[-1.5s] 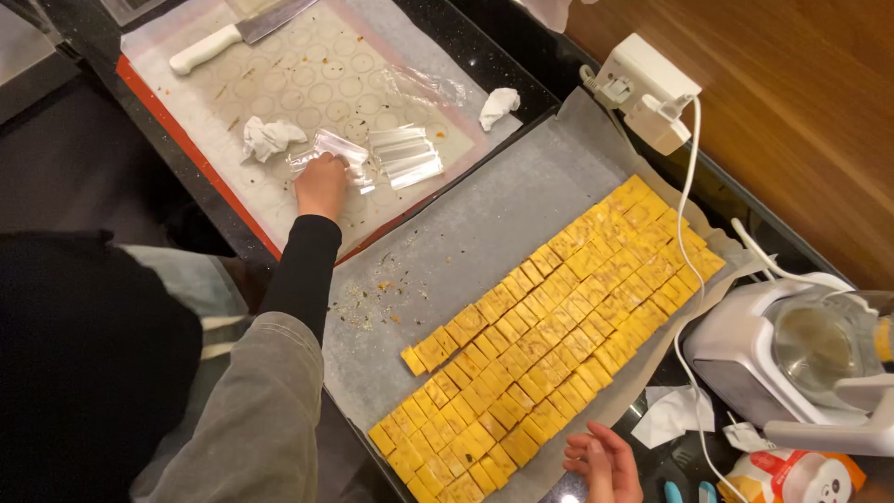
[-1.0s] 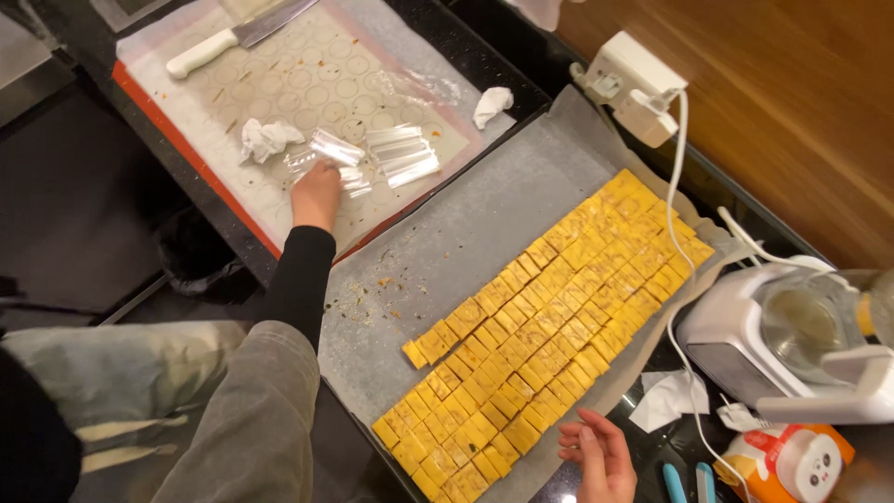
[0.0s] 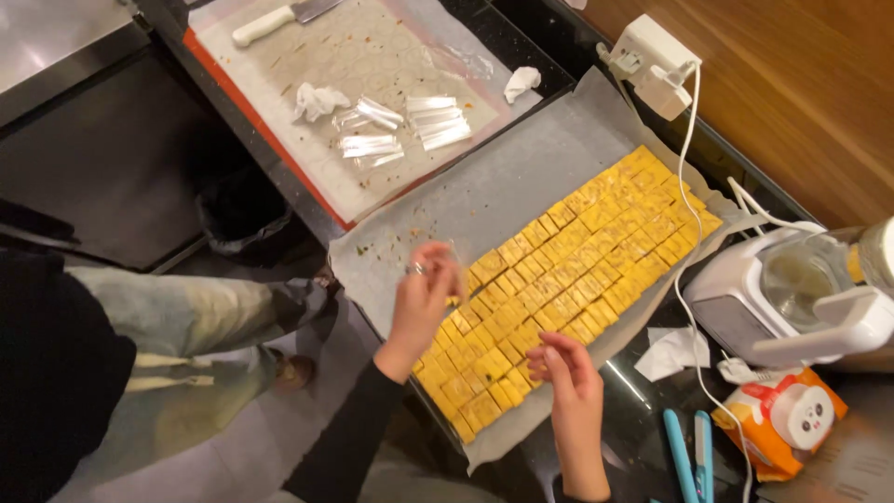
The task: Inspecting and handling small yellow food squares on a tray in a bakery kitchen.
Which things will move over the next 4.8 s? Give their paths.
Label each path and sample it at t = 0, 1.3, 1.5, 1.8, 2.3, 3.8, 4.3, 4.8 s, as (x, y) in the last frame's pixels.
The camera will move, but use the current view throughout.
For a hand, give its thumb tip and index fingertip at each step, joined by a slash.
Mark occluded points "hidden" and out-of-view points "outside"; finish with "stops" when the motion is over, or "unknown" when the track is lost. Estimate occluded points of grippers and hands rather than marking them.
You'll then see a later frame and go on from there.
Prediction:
yellow food square: (441, 294) (441, 294) (439, 291) (427, 297) (434, 302) (432, 314) hidden hidden
clear plastic wrapper: (450, 274) (392, 352) (367, 342) (362, 331) (380, 304) (427, 309) hidden hidden
left hand: (451, 269)/(454, 251) (379, 362)/(383, 359) (346, 355)/(347, 354) (334, 344)/(336, 342) (359, 316)/(358, 315) (407, 317)/(408, 316) (433, 346)/(428, 341) (406, 308)/(411, 309)
right hand: (550, 351)/(542, 336) (450, 327)/(455, 304) (435, 307)/(446, 282) (429, 310)/(430, 293) (433, 315)/(444, 304) (439, 326)/(443, 299) (422, 337)/(430, 295) (444, 297)/(446, 275)

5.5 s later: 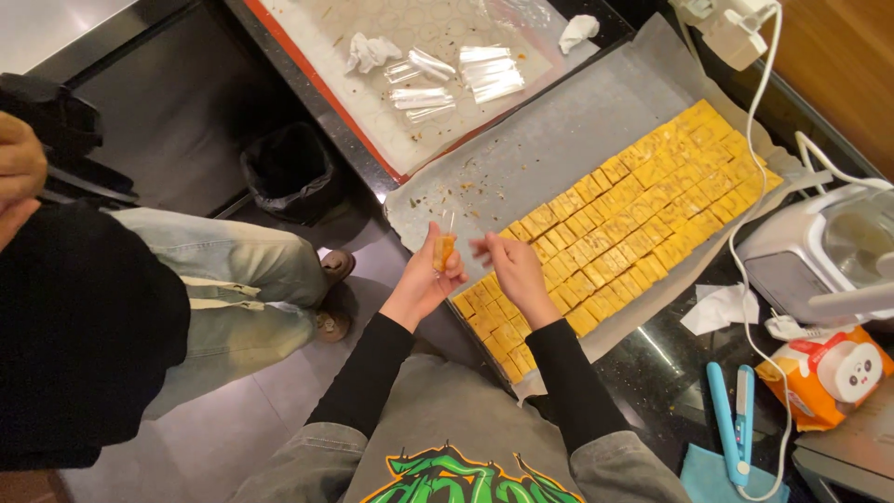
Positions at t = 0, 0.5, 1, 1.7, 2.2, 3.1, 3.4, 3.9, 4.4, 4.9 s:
yellow food square: (444, 251) (540, 289) (635, 325) (652, 388) (646, 379) stops
yellow food square: hidden hidden (505, 242) (505, 242) (505, 242) (485, 239) (478, 239) (478, 240) (478, 236) (502, 249)
clear plastic wrapper: (446, 243) (541, 283) (635, 323) (653, 387) (646, 372) stops
clear plastic wrapper: hidden hidden hidden hidden (401, 58) (411, 192) (410, 197) (415, 203) (424, 208) (429, 213)
left hand: (432, 222)/(456, 238) (517, 260)/(516, 234) (454, 153)/(443, 167) (417, 102)/(418, 101) (396, 94)/(404, 79) (417, 209)/(419, 211) (413, 211)/(414, 210) (417, 218)/(419, 217) (428, 224)/(426, 227) (429, 225)/(430, 225)
right hand: (488, 233)/(470, 248) (524, 258)/(515, 234) (626, 315)/(637, 309) (612, 312)/(627, 310) (495, 268)/(496, 253) (483, 248)/(482, 244) (493, 249)/(479, 232) (474, 254)/(488, 231) (480, 253)/(494, 236) (486, 250)/(489, 248)

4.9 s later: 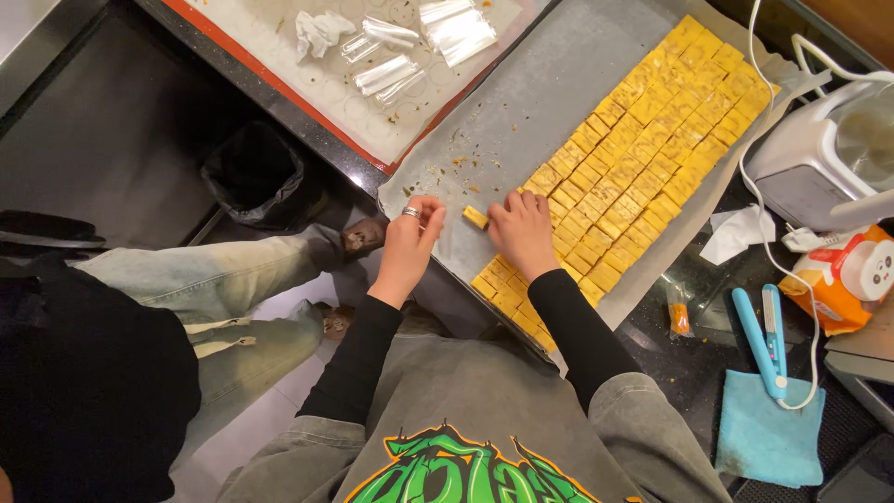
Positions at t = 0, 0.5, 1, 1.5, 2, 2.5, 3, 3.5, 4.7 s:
yellow food square: hidden (505, 217) (524, 209) (521, 226) (577, 270) (627, 309) (671, 343) (719, 309) (719, 309)
clear plastic wrapper: (444, 204) (448, 202) (487, 206) (514, 222) (563, 268) (610, 312) (672, 340) (721, 304) (721, 304)
left hand: (440, 213)/(439, 212) (442, 210)/(445, 210) (478, 212)/(482, 211) (506, 222)/(506, 220) (533, 252)/(531, 246) (631, 324)/(608, 311) (676, 352)/(684, 329) (380, 84)/(374, 76) (377, 65)/(377, 68)
right hand: (496, 222)/(499, 220) (486, 219)/(498, 209) (533, 223)/(543, 209) (535, 239)/(537, 221) (539, 254)/(558, 212) (610, 321)/(653, 282) (701, 325)/(722, 324) (600, 248)/(617, 228) (481, 227)/(501, 207)

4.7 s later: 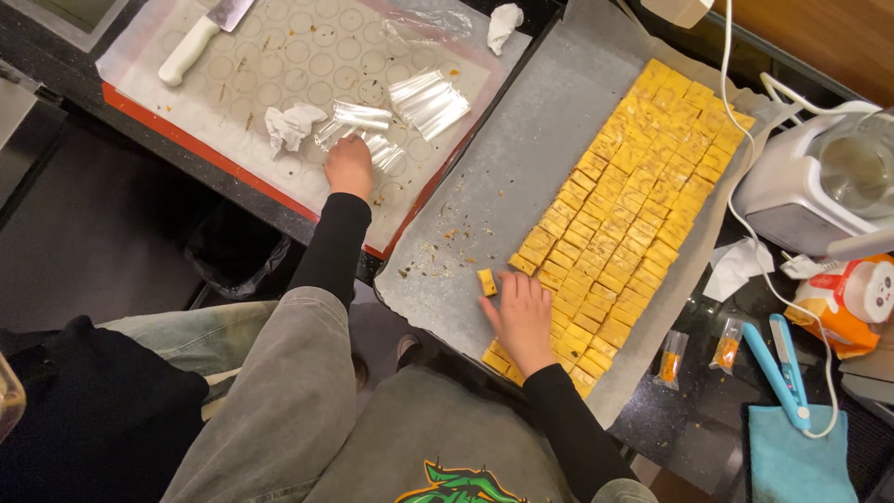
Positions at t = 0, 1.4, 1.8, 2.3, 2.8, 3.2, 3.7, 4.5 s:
yellow food square: (486, 282) (532, 276) (534, 288) (534, 283) (510, 288) (500, 294) (490, 300) hidden
clear plastic wrapper: hidden (495, 271) (502, 276) (521, 270) (507, 275) (497, 284) (486, 294) hidden
left hand: (352, 143)/(352, 144) (488, 318)/(492, 320) (497, 319)/(498, 320) (514, 305)/(513, 304) (503, 314)/(505, 312) (505, 336)/(505, 330) (513, 337)/(498, 316) (363, 170)/(362, 173)
right hand: (483, 301)/(501, 279) (545, 314)/(554, 293) (550, 325)/(559, 307) (555, 313)/(563, 296) (535, 317)/(528, 287) (495, 321)/(489, 290) (562, 299)/(548, 280) (697, 336)/(706, 340)

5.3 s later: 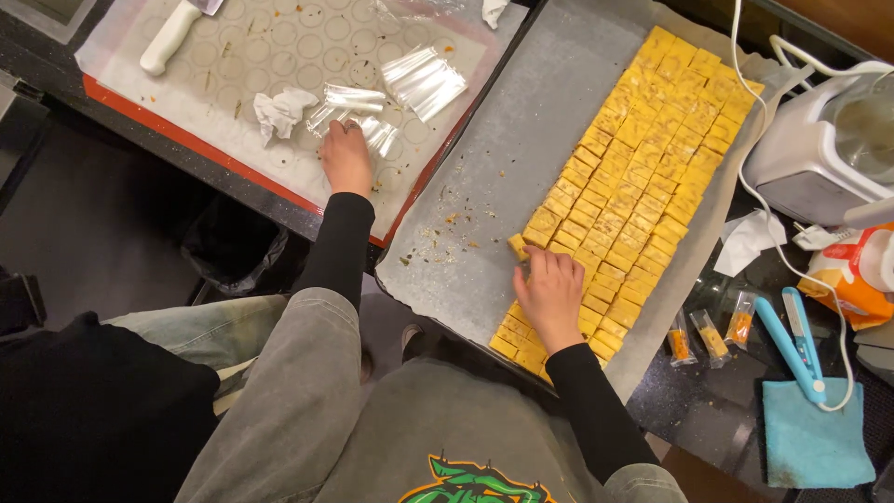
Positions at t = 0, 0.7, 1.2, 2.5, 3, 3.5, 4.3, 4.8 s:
yellow food square: (518, 246) (506, 253) (511, 258) (561, 290) (553, 297) hidden hidden hidden
clear plastic wrapper: hidden hidden (394, 180) (527, 275) (539, 282) hidden hidden hidden
left hand: (352, 137)/(351, 135) (358, 152)/(353, 152) (409, 192)/(407, 190) (533, 306)/(533, 306) (550, 315)/(553, 314) (578, 349)/(582, 341) (734, 432)/(715, 400) (411, 172)/(400, 154)
right hand: (521, 272)/(528, 252) (506, 270)/(519, 256) (512, 269)/(526, 264) (586, 321)/(591, 302) (574, 328)/(574, 303) (560, 336)/(557, 285) (770, 402)/(748, 375) (774, 348)/(781, 348)

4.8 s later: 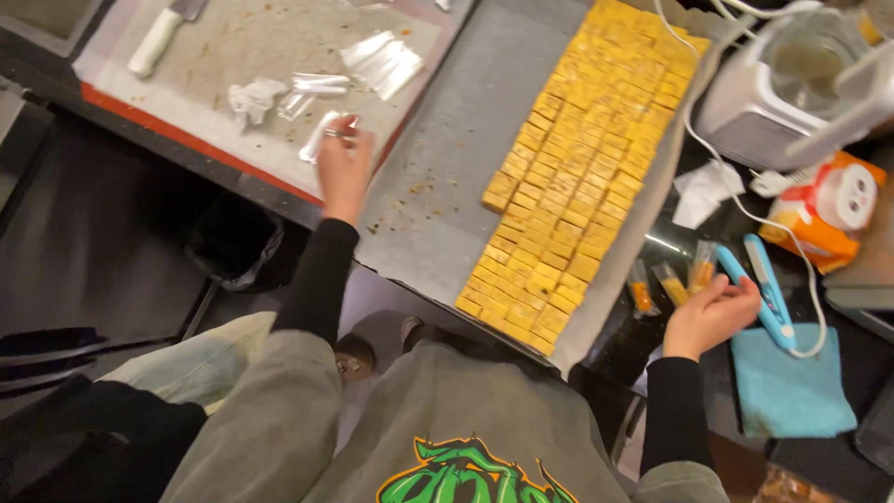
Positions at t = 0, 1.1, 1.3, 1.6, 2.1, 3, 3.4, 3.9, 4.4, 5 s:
yellow food square: (500, 186) (493, 197) hidden hidden hidden (478, 199) (485, 217) (469, 229) (474, 234) (444, 248)
yellow food square: (494, 200) (476, 194) (473, 196) (464, 202) (474, 209) stops
clear plastic wrapper: hidden hidden hidden hidden (308, 127) (418, 213) (453, 216) (454, 229) (470, 233) (459, 247)
left hand: (367, 134)/(357, 119) (314, 124)/(313, 123) (316, 126)/(317, 124) (310, 132)/(313, 123) (315, 139)/(313, 129) (409, 225)/(410, 223) (433, 223)/(433, 224) (441, 227)/(441, 226) (452, 233)/(452, 234) (455, 259)/(452, 222)
right hand: (727, 281)/(736, 283) (482, 223)/(490, 209) (484, 229)/(483, 190) (475, 225)/(482, 198) (475, 223)/(475, 207) (479, 211)/(483, 198) (490, 227)/(495, 213) (479, 241)/(477, 219) (483, 245)/(482, 207) (455, 253)/(454, 213)

